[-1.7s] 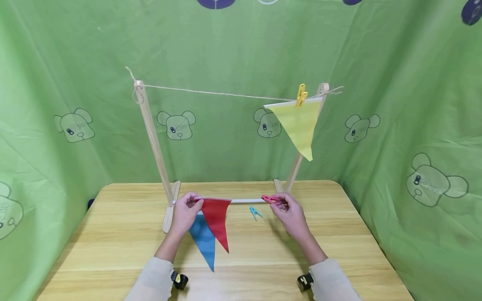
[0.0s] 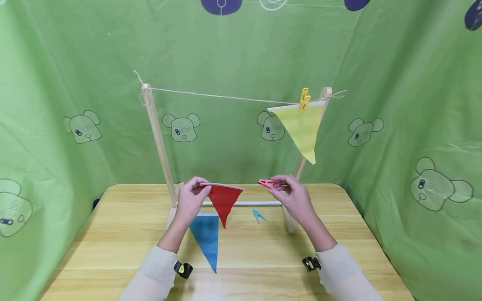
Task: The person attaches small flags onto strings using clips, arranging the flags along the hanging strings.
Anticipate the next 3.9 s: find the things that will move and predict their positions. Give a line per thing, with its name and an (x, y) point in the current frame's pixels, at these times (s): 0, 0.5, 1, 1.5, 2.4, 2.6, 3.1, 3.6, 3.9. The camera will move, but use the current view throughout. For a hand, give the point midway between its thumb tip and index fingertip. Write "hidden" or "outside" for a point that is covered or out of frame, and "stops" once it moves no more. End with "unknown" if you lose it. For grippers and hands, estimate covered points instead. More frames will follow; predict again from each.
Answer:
red triangular flag: (224, 199) (226, 195) (228, 191) (229, 181) (230, 168) (230, 166) (233, 160) (236, 155) (239, 151)
red clothespin: (267, 183) (269, 178) (269, 169) (269, 160) (266, 143) (265, 139) (264, 130) (264, 116) (266, 109)
left hand: (222, 184) (223, 179) (225, 173) (224, 162) (225, 150) (226, 148) (227, 141) (228, 135) (230, 132)
right hand: (282, 185) (285, 180) (285, 171) (285, 162) (284, 146) (284, 141) (283, 133) (283, 118) (285, 111)

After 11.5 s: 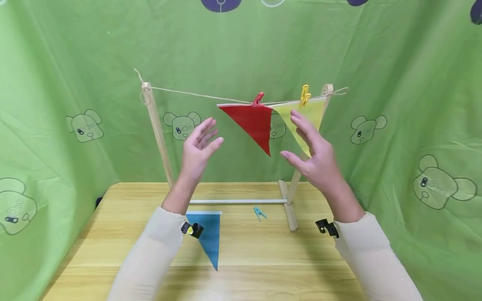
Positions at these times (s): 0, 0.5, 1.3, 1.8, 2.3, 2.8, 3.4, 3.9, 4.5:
left hand: (229, 128) (226, 152) (221, 175) (216, 184) (210, 193) (207, 201) (206, 206) stops
right hand: (297, 138) (295, 161) (287, 184) (282, 196) (275, 204) (272, 210) (270, 215) stops

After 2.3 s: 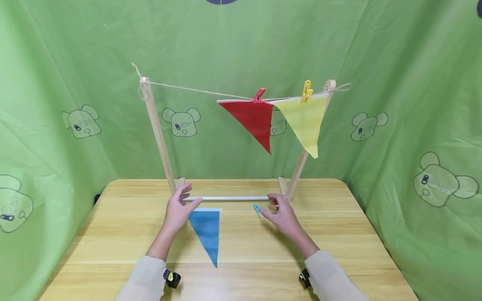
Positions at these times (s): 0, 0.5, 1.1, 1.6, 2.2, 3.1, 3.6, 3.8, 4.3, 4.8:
left hand: (209, 190) (207, 198) (205, 204) (205, 205) (205, 207) (207, 210) (209, 213) stops
right hand: (275, 202) (272, 207) (270, 212) stops

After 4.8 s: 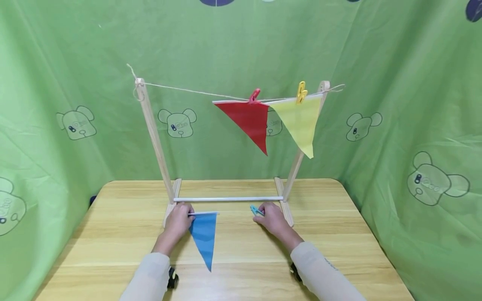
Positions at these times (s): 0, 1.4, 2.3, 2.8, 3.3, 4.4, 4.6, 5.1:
blue triangular flag: (205, 232) (209, 231) (210, 226) (208, 224) (208, 221) (202, 199) (202, 196) (204, 191)
light blue clothespin: (256, 211) (259, 211) (261, 204) (263, 196) (264, 193) (260, 176) (258, 172) (254, 164)
left hand: (206, 215) (211, 214) (211, 208) (212, 206) (211, 202) (207, 185) (207, 183) (207, 177)
right hand: (268, 215) (269, 214) (274, 206) (276, 199) (277, 195) (275, 177) (274, 174) (272, 165)

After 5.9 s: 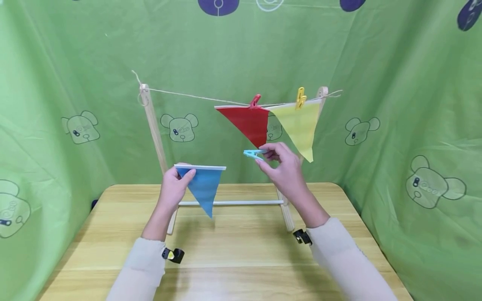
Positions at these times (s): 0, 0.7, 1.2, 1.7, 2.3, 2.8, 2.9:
blue triangular flag: (204, 184) (202, 174) (200, 167) (196, 154) (196, 146) (195, 138) (195, 137)
light blue clothespin: (253, 154) (245, 139) (240, 126) (235, 112) (231, 100) (224, 93) (221, 92)
left hand: (207, 169) (205, 159) (202, 152) (196, 139) (196, 130) (195, 122) (195, 121)
right hand: (270, 155) (263, 141) (259, 128) (254, 114) (249, 103) (241, 94) (239, 93)

